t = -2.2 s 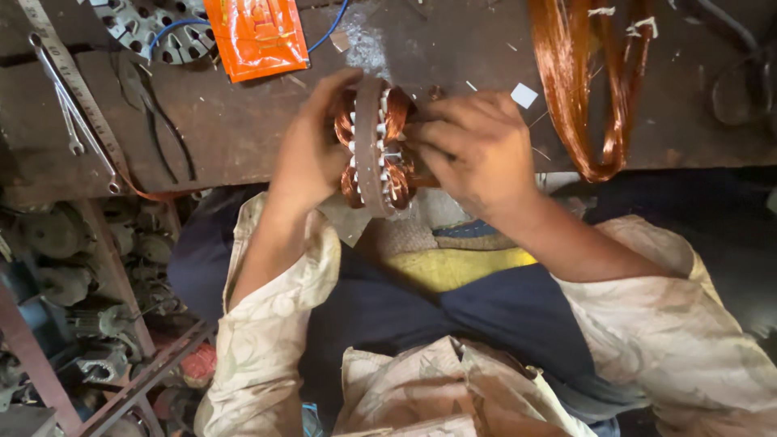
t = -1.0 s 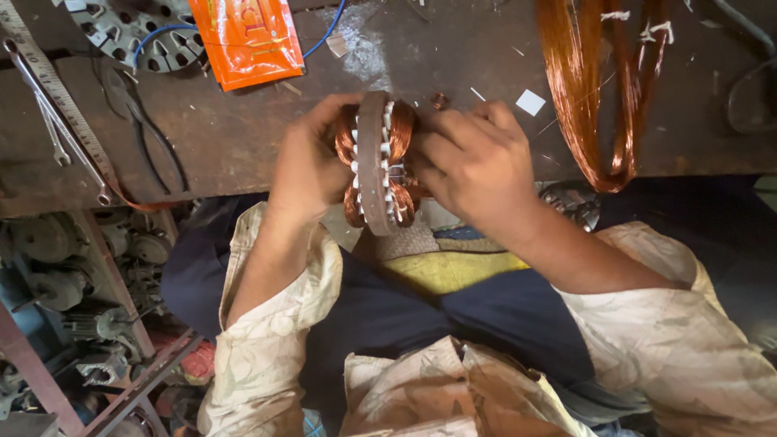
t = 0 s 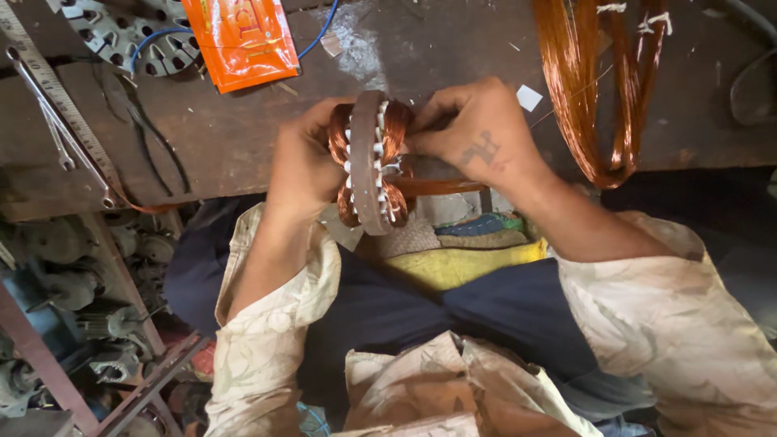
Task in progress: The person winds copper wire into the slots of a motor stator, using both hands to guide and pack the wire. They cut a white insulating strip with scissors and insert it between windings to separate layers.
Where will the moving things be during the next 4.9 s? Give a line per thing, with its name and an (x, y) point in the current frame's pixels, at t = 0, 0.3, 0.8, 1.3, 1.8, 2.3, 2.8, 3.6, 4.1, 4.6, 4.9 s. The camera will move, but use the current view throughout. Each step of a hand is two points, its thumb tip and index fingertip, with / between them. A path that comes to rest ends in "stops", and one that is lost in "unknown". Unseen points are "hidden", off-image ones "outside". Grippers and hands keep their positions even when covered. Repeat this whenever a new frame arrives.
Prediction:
motor stator with copper windings: (368, 161) (366, 166) (369, 167) (379, 145) (370, 154) (372, 150) (373, 141) (372, 147) (366, 153) stops
small tied copper wire coil: (435, 187) (436, 186) (437, 147) (448, 110) (440, 110) (436, 103) (436, 101) (443, 106) (436, 110) (429, 114) (427, 116)
left hand: (376, 146)/(372, 111) (374, 145)/(366, 111) (369, 134)/(358, 86) (332, 141)/(322, 108) (359, 187)/(361, 162) (358, 172)/(355, 143) (353, 172)/(357, 141) (354, 174)/(363, 147) (360, 175)/(362, 139) (336, 171)/(345, 145) (356, 184)/(357, 142)
right hand: (410, 143)/(415, 127) (403, 136)/(412, 121) (449, 134)/(462, 113) (439, 172)/(427, 121) (410, 176)/(411, 157) (419, 155)/(420, 139) (417, 153)/(415, 131) (429, 163)/(426, 135) (422, 162)/(418, 137) (419, 165)/(418, 143) (420, 165)/(423, 144)

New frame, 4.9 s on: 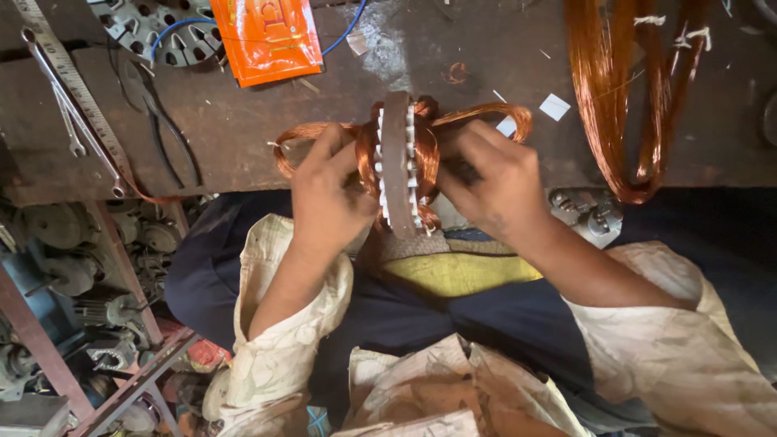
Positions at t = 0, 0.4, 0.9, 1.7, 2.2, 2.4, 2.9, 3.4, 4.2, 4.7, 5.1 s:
motor stator with copper windings: (399, 164) (395, 166) (384, 162) (382, 167) (372, 177) (372, 177) (372, 177) (372, 177) (372, 177) (372, 177) (407, 169)
small tied copper wire coil: (455, 121) (457, 120) (441, 122) (441, 126) (434, 130) (424, 131) (325, 141) stops
white insulating paper square: (555, 107) (555, 107) (555, 107) (555, 107) (555, 107) (555, 107) (550, 99) (521, 123) (438, 193) (444, 157) hidden
left hand: (374, 185)/(379, 143) (384, 178)/(378, 144) (377, 187)/(376, 169) (347, 183)/(359, 172) (322, 177)/(349, 158) (324, 188)/(341, 167) (306, 149)/(326, 122) (347, 199)/(315, 195) (411, 188)/(417, 181) (317, 222)/(275, 166) (440, 243)/(405, 186)
right hand: (442, 169)/(446, 148) (434, 178)/(434, 147) (439, 169)/(432, 158) (472, 169)/(439, 157) (477, 163)/(433, 151) (515, 153)/(486, 144) (553, 114)/(556, 84) (610, 120)/(597, 110) (442, 198)/(463, 156) (454, 168)/(455, 150) (448, 172)/(444, 151)

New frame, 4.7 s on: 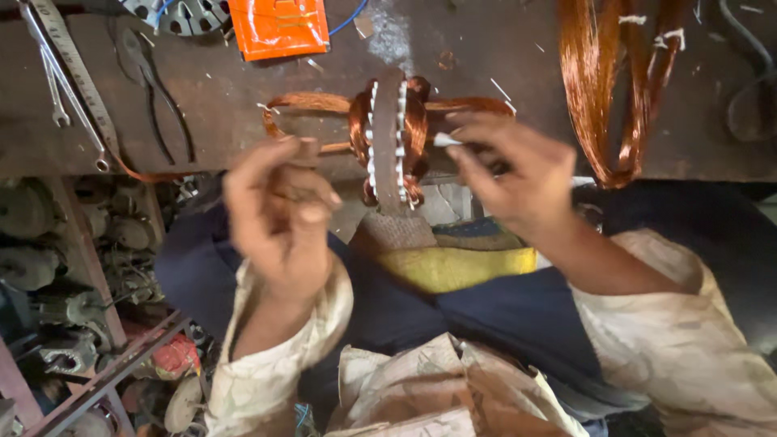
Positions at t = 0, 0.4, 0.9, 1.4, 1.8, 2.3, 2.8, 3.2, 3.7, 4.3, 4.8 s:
motor stator with copper windings: (388, 141) (411, 156) (414, 159) (413, 158) (402, 149) (406, 153) (406, 152) (406, 153) (395, 152) (382, 138) (389, 139)
small tied copper wire coil: (328, 118) (328, 118) (328, 118) (328, 118) (328, 118) (340, 123) (341, 128) (342, 128) (336, 121) (328, 112) (333, 111)
left hand: (324, 193)/(282, 136) (438, 228)/(404, 171) (425, 232)/(395, 200) (425, 231)/(398, 192) (424, 219)/(398, 172) (423, 227)/(396, 185) (424, 226)/(395, 178) (423, 229)/(387, 183) (419, 227)/(395, 191) (374, 218)/(338, 154) (362, 199)/(373, 163)
right hand: (453, 152)/(456, 133) (445, 160)/(442, 139) (449, 186)/(443, 169) (441, 173)/(437, 140) (446, 161)/(442, 138) (461, 168)/(455, 151) (453, 165)/(455, 149) (449, 160)/(454, 147) (442, 163)/(434, 150) (457, 171)/(433, 142) (378, 236)/(397, 160)

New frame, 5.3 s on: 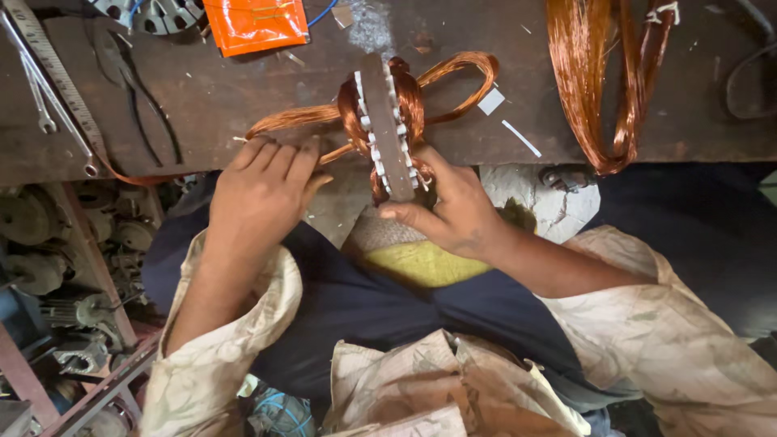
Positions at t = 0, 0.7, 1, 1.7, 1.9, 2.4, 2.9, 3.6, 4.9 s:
motor stator with copper windings: (384, 127) (366, 138) (371, 138) (373, 134) (373, 138) (370, 140) (360, 141) (365, 142) (351, 137)
small tied copper wire coil: (318, 129) (276, 159) (279, 158) (237, 116) (237, 116) (234, 115) (222, 137) (218, 152) (225, 128)
left hand: (324, 181)/(309, 149) (266, 190)/(264, 172) (261, 192)/(262, 178) (374, 105)/(379, 51) (374, 104)/(382, 59) (371, 106)/(384, 59) (343, 111)/(364, 24) (317, 128)/(324, 47) (351, 99)/(324, 41)
right hand: (386, 214)/(399, 160) (385, 223)/(400, 169) (386, 220)/(401, 166) (390, 225)/(398, 168) (466, 147)/(463, 105) (418, 126)/(436, 129) (412, 123)/(423, 124) (406, 125)/(415, 116) (390, 111)/(401, 64)

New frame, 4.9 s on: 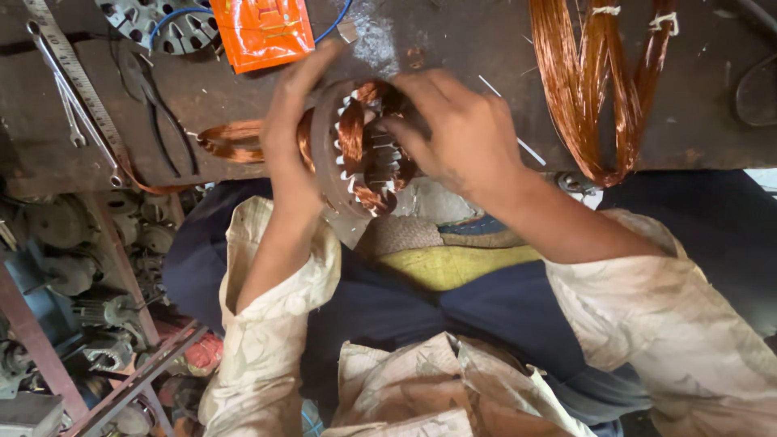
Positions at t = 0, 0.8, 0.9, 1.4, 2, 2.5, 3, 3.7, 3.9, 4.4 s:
motor stator with copper windings: (354, 147) (365, 147) (365, 148) (368, 143) (366, 142) (369, 142) (371, 141) (364, 141) (373, 141) (370, 144)
small tied copper wire coil: (236, 141) (229, 137) (231, 117) (234, 136) (238, 138) (234, 149) (245, 151) (239, 153) (265, 138) (258, 144)
left hand: (354, 111)/(326, 57) (347, 99)/(370, 71) (352, 104)/(366, 67) (350, 119)/(363, 38) (363, 141)/(358, 47) (370, 155)/(352, 64) (376, 135)/(358, 64) (365, 138)/(326, 78) (364, 164)/(347, 150) (369, 168)/(368, 149)
right hand: (392, 121)/(401, 76) (405, 101)/(412, 85) (413, 99)/(424, 75) (418, 137)/(426, 132) (413, 135)/(421, 125) (415, 129)/(428, 118) (414, 126)/(426, 121) (412, 128)/(408, 119) stops

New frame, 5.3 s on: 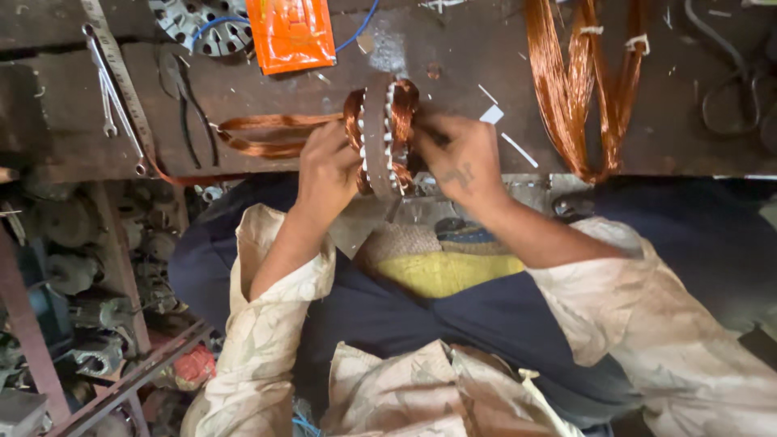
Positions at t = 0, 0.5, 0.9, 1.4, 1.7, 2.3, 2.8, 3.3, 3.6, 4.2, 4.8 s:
motor stator with copper windings: (380, 136) (390, 133) (387, 129) (398, 132) (394, 132) (394, 131) (391, 131) (395, 133) (399, 140) (375, 141) (360, 134)
small tied copper wire coil: (279, 135) (285, 141) (274, 138) (295, 139) (284, 143) (290, 145) (295, 157) (336, 124) (355, 121) hidden hidden
left hand: (369, 159)/(375, 143) (363, 161)/(374, 146) (312, 174)/(344, 141) (274, 172)/(281, 137) (349, 170)/(362, 135) (304, 187)/(293, 147) (297, 200)/(304, 190) (354, 138)/(359, 117) (373, 138)/(372, 113) (344, 134)/(340, 114) (356, 130)/(347, 109)
right hand: (421, 130)/(417, 119) (421, 153)/(403, 140) (419, 146)/(409, 138) (419, 147)/(415, 140) (419, 146)/(415, 143) (425, 143)/(417, 140) (419, 147)/(417, 145) (418, 145)/(415, 142) (373, 161)/(374, 131) (411, 146)/(402, 97) (411, 116)/(403, 102)

